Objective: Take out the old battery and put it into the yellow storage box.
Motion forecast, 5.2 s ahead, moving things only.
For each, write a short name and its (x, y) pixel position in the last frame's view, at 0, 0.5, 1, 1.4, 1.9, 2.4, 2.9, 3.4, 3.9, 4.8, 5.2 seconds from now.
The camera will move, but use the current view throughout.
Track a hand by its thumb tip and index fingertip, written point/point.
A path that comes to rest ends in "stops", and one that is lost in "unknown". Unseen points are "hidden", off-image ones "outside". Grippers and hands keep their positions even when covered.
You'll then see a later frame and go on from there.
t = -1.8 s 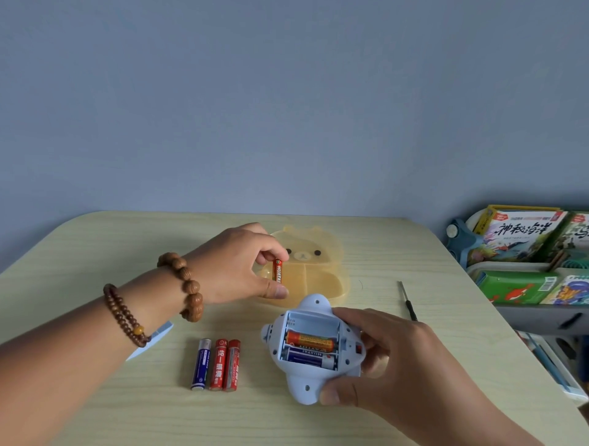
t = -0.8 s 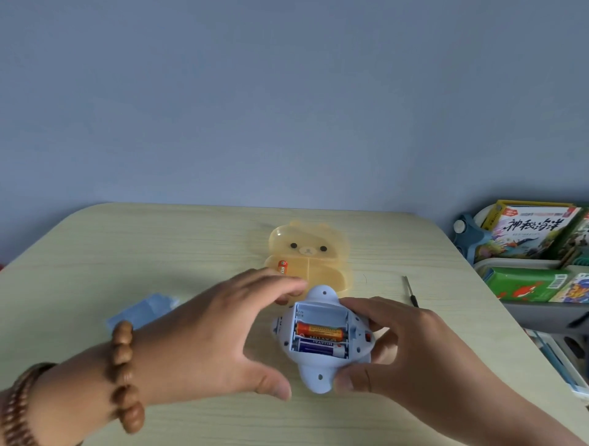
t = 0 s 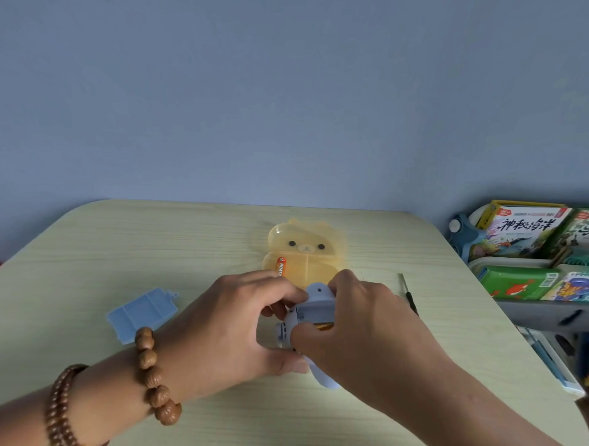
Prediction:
light blue plastic toy: (315, 326) (314, 328) (321, 332) (322, 331) (323, 331) (319, 331) (330, 334) (345, 326) (343, 320) (347, 338) (321, 333)
orange battery: (323, 326) (311, 327) (351, 283) (337, 232) (301, 261) (293, 268) stops
dark blue battery: (321, 340) (321, 340) (321, 340) (321, 340) (321, 340) (321, 340) (321, 340) hidden hidden (335, 320) (273, 256)
left hand: (310, 377)/(313, 306) (300, 371)/(307, 302) (299, 371)/(305, 305) (301, 368)/(305, 303) (303, 370)/(307, 299) (299, 366)/(304, 302) (335, 326)/(322, 291) (370, 346)/(323, 293) (359, 326)/(324, 285) (348, 323)/(334, 321) (289, 244)/(285, 234)
right hand: (293, 317)/(325, 305) (290, 334)/(316, 285) (333, 246)/(339, 242) (329, 251)/(332, 226) (295, 287)/(288, 249) (330, 326)/(315, 253) (334, 399)/(313, 294) (333, 394)/(306, 299) (330, 393)/(310, 297) (334, 388)/(315, 306) (332, 397)/(317, 304)

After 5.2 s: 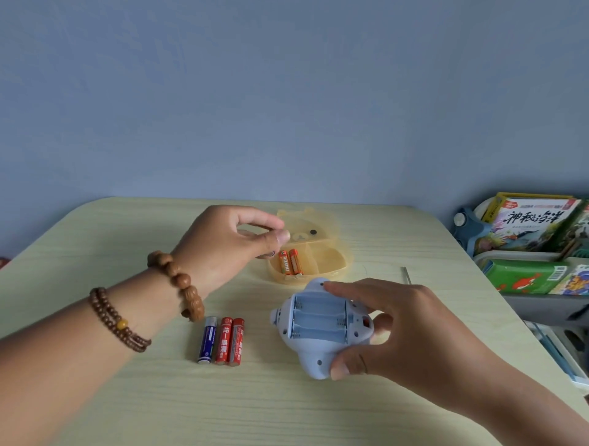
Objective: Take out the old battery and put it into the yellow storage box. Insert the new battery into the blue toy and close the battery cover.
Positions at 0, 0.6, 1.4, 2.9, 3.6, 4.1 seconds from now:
dark blue battery: (273, 248) (301, 254) (303, 263) stops
dark blue battery: (208, 339) (208, 339) (208, 339) (299, 267) (306, 292) (325, 301)
left hand: (290, 236)/(285, 227) (313, 266)/(310, 245) (294, 251)/(291, 231) (305, 278)/(317, 254) (325, 295)/(338, 279) (321, 300)/(327, 300)
right hand: (332, 388)/(318, 296) (330, 387)/(317, 288) (333, 386)/(318, 292) (331, 388)/(318, 289) (328, 375)/(315, 295) (330, 376)/(324, 298)

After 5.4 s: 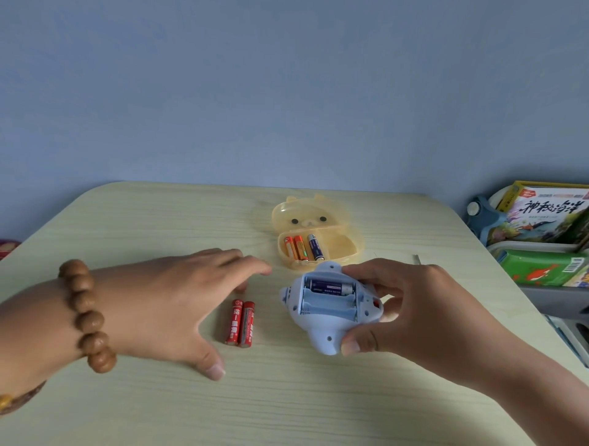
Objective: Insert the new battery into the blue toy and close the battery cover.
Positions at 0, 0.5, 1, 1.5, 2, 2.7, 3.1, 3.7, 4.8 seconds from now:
light blue plastic toy: (330, 306) (331, 306) (335, 313) (336, 316) (329, 307) (320, 309) (322, 310) (322, 310) (329, 326)
red battery: (235, 322) (222, 290) (319, 285) (314, 289) (325, 299) (321, 304) (319, 311) stops
red battery: (248, 324) (248, 324) (248, 324) (248, 324) (248, 324) (248, 324) (248, 324) (247, 286) (324, 303)
left hand: (227, 383)/(281, 275) (242, 320)/(242, 293) (349, 308)/(325, 280) (358, 314)/(326, 291) (330, 270)/(307, 255) (317, 304)/(301, 284) (277, 341)/(268, 266) (258, 282)/(266, 267) (335, 309)/(349, 301)
right hand: (344, 366)/(335, 279) (341, 363)/(335, 277) (338, 364)/(333, 278) (338, 359)/(334, 288) (336, 360)/(332, 281) (332, 363)/(326, 276) (334, 365)/(323, 278) (335, 365)/(327, 286) (335, 367)/(321, 281)

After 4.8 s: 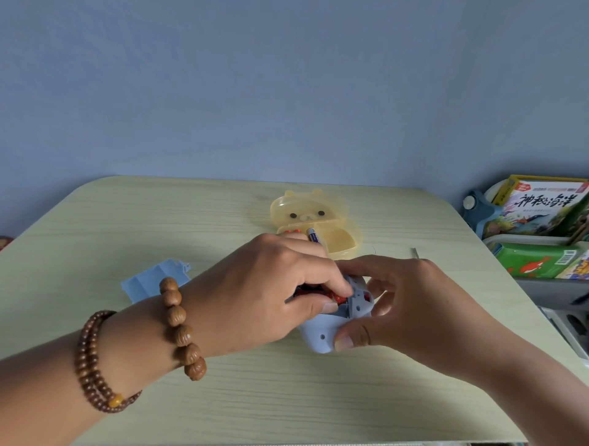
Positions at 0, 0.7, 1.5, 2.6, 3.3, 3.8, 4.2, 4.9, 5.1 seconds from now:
red battery: (327, 294) (343, 312) (325, 311) (324, 319) (319, 318) stops
light blue battery cover: (154, 280) (154, 280) (154, 280) (154, 280) (173, 267) (185, 258) (285, 255) (287, 234) (298, 246)
left hand: (336, 301)/(349, 293) (332, 320)/(343, 299) (340, 329)/(337, 302) (353, 353)/(338, 265) (272, 276)/(262, 222) (207, 281)/(200, 245) (285, 280)/(282, 228) (293, 212)/(303, 208) (293, 215)/(318, 218)
right hand: (336, 358)/(322, 274) (338, 357)/(327, 269) (348, 304)/(332, 273) (348, 319)/(333, 285) (340, 359)/(328, 276) (336, 359)/(327, 273) (333, 355)/(325, 271) stops

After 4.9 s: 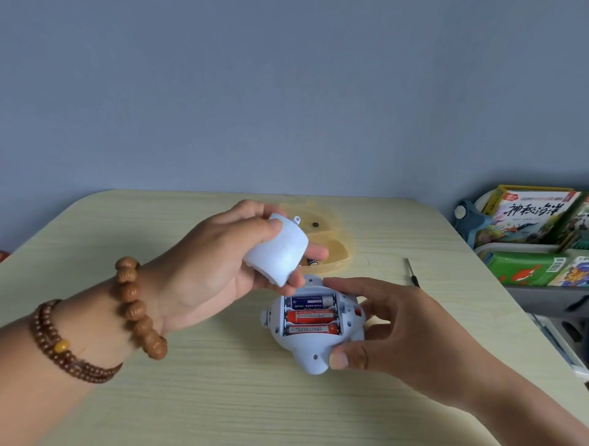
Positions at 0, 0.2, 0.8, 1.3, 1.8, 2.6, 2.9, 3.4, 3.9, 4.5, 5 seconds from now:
light blue plastic toy: (313, 323) (314, 323) (319, 326) (321, 329) (317, 328) (314, 325) (314, 325) (316, 328) (320, 328) (324, 330) (325, 330)
light blue battery cover: (278, 249) (289, 260) (321, 274) (320, 296) (305, 307) (307, 311) (308, 309) (322, 319) stops
small black screwdriver: (411, 275) (411, 275) (411, 275) (411, 275) (411, 275) (411, 275) (411, 275) (411, 275) (411, 275) (404, 308) (397, 303)
left hand: (285, 227)/(296, 222) (286, 229)/(311, 231) (338, 291)/(344, 252) (338, 322)/(346, 267) (323, 349)/(334, 276) (320, 356)/(329, 281) (321, 349)/(327, 281) (320, 346)/(326, 298) (324, 347)/(329, 301) (329, 348)/(333, 301) (331, 349)/(336, 300)
right hand: (325, 364)/(317, 284) (328, 365)/(318, 286) (327, 361)/(317, 293) (327, 361)/(321, 305) (324, 367)/(310, 291) (339, 292)/(314, 294) (345, 292)/(318, 290) (343, 297)/(321, 291) (407, 297)/(422, 298) (435, 310)/(412, 307) (428, 314)/(404, 313)

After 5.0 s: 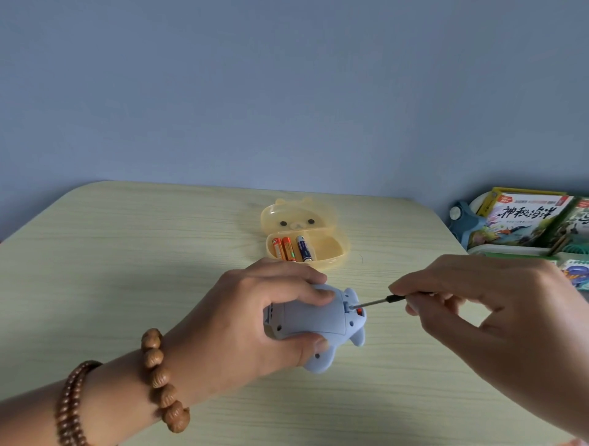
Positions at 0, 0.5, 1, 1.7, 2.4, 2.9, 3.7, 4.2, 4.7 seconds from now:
small black screwdriver: (388, 299) (373, 289) (380, 286) (357, 295) (357, 290) (351, 297) (390, 281) (428, 323) (404, 306)
left hand: (322, 343)/(328, 296) (326, 343)/(332, 295) (326, 344)/(334, 296) (320, 338)/(329, 291) (319, 337)/(325, 286) (322, 338)/(326, 289) (320, 335)/(326, 283) (319, 335)/(324, 288) (316, 336)/(322, 290)
right hand: (419, 310)/(395, 309) (370, 270)/(351, 273) (359, 284)/(365, 263) (336, 266)/(370, 264) (344, 264)/(375, 265) (333, 273)/(364, 266) (352, 276)/(362, 277) (396, 273)/(398, 284) (388, 271)/(390, 254)

